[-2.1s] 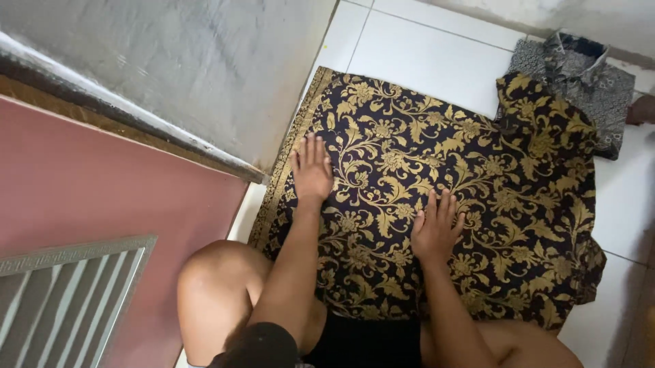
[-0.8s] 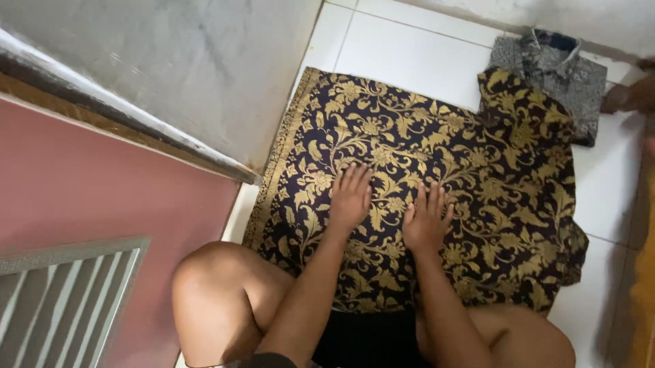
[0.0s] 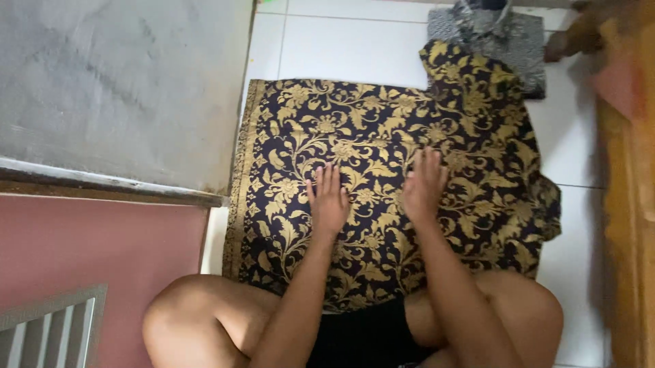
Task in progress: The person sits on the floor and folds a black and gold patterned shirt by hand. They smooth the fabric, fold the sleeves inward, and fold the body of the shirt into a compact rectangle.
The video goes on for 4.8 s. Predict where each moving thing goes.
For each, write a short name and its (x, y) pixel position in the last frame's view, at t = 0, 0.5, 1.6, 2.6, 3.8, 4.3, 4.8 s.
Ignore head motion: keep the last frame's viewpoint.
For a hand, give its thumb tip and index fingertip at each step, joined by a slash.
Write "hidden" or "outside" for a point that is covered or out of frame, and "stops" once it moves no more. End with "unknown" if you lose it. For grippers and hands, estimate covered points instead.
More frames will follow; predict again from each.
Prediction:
left hand: (342, 189)/(336, 165) (335, 154)/(330, 133) (350, 170)/(346, 149) (348, 169)/(343, 146) (417, 182)/(417, 158) stops
right hand: (414, 174)/(420, 148) (372, 169)/(379, 144) (373, 168)/(380, 143) (428, 172)/(447, 151) (489, 149)/(510, 134) (469, 158)/(487, 139) (463, 149)/(469, 125)

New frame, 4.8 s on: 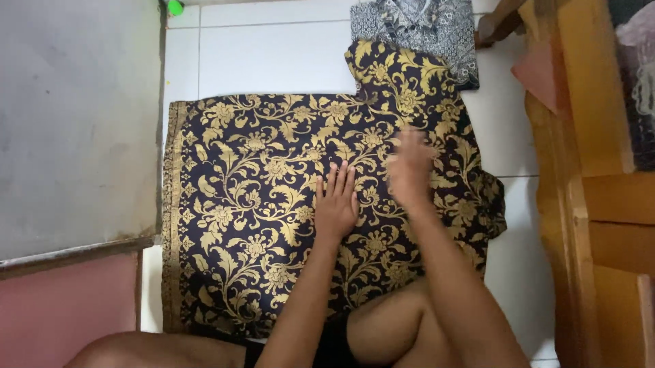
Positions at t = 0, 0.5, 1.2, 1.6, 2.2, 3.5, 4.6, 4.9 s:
left hand: (353, 192)/(353, 166) (353, 193)/(353, 168) (259, 215)/(246, 193) (208, 218)/(188, 201) (284, 252)/(280, 224) outside/(249, 346) (209, 289)/(181, 282) (251, 292)/(250, 267)
right hand: (399, 154)/(402, 128) (439, 144)/(459, 127) (331, 206)/(338, 179) (330, 208)/(336, 181) (362, 260)/(381, 235) (383, 365)/(393, 328) (315, 284)/(316, 258) (315, 285)/(316, 258)

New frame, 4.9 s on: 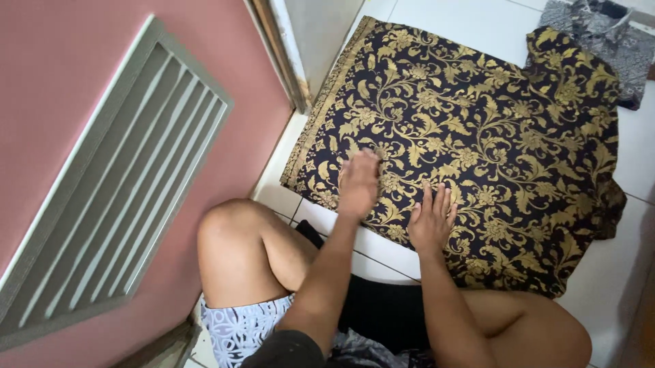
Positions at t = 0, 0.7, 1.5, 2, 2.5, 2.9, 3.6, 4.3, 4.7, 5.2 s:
left hand: (369, 182)/(375, 163) (362, 161)/(357, 143) (390, 175)/(391, 153) (391, 191)/(394, 169) (394, 196)/(398, 173) (399, 194)/(403, 171) (424, 208)/(428, 187) (356, 171)/(348, 151) (371, 169)/(369, 148) (331, 166)/(316, 151)
right hand: (419, 204)/(429, 184) (418, 204)/(428, 183) (418, 204)/(428, 184) (519, 222)/(545, 222) (487, 206)/(511, 199) (536, 210)/(553, 211) (548, 220)/(579, 224) (455, 193)/(473, 177) stops

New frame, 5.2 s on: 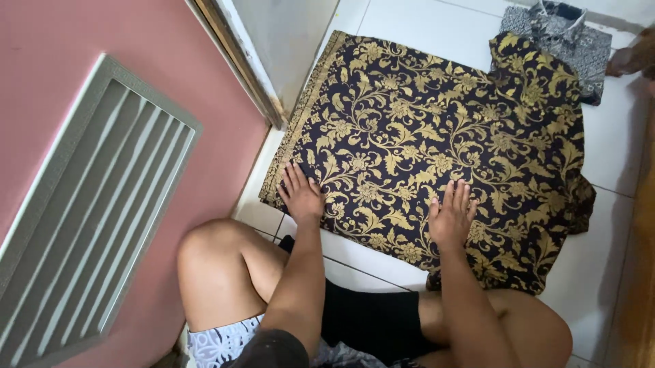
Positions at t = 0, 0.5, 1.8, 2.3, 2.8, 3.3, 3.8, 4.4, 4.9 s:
left hand: (312, 179)/(297, 165) (392, 189)/(393, 167) (371, 181)/(365, 160) (307, 173)/(290, 156) (344, 180)/(335, 160) (390, 225)/(397, 199) (384, 233)/(388, 207) (394, 233)/(399, 209) (395, 233)/(398, 209)
right hand: (435, 200)/(452, 181) (419, 191)/(424, 171) (416, 191)/(424, 170) (413, 190)/(424, 171) (415, 201)/(430, 179) (428, 246)/(440, 224) (488, 257)/(487, 249) (501, 247)/(490, 247) (527, 245)/(519, 243)

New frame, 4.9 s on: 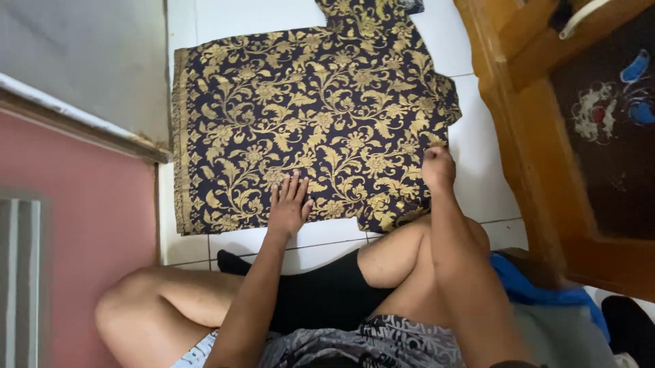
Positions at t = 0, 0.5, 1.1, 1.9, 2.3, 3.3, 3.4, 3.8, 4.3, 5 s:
left hand: (313, 200)/(307, 179) (311, 208)/(304, 184) (313, 212)/(313, 190) (302, 209)/(299, 186) (303, 209)/(295, 187) (285, 225)/(277, 204) (290, 227)/(283, 202) (353, 213)/(343, 182) (345, 186)/(342, 164) (364, 189)/(360, 168)
right hand: (426, 153)/(422, 155) (411, 171)/(406, 170) (380, 211)/(381, 203) (369, 181)/(386, 163) (392, 168)/(418, 159) (379, 218)/(389, 191) (389, 224)/(395, 196) (441, 211)/(451, 192) (415, 203)/(434, 183) (389, 178)/(403, 164)

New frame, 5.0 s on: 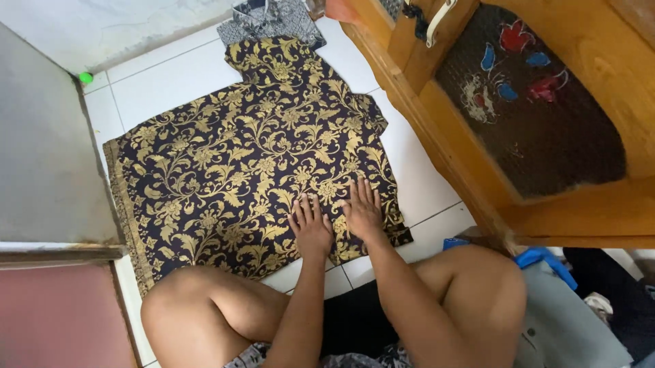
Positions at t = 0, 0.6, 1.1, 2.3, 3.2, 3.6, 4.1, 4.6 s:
left hand: (325, 215)/(315, 196) (337, 228)/(317, 197) (344, 228)/(332, 205) (351, 249)/(347, 220) (326, 205)/(313, 187) (317, 208)/(308, 187) (307, 205)/(292, 189) (285, 215)/(264, 202)
right hand: (343, 198)/(353, 181) (370, 214)/(373, 203) (382, 227)/(383, 226) (382, 221)/(386, 226) (353, 205)/(358, 181) (371, 195)/(385, 175) (335, 205)/(342, 185) (339, 221)/(345, 196)

